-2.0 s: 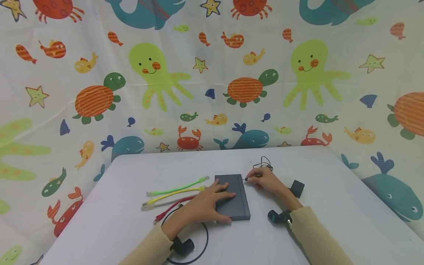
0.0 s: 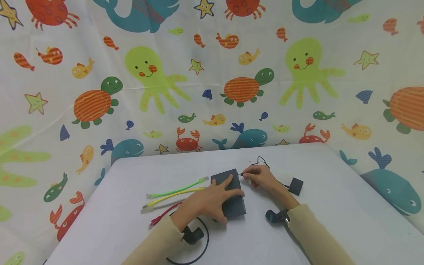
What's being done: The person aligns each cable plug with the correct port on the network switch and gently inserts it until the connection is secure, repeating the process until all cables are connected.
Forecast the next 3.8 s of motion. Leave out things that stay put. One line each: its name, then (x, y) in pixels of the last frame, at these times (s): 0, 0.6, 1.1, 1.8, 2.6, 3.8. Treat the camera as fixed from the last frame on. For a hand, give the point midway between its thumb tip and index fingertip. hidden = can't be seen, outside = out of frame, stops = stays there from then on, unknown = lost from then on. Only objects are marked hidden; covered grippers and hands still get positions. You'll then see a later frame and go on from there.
left hand: (233, 210) (235, 214) (230, 210) (225, 206) stops

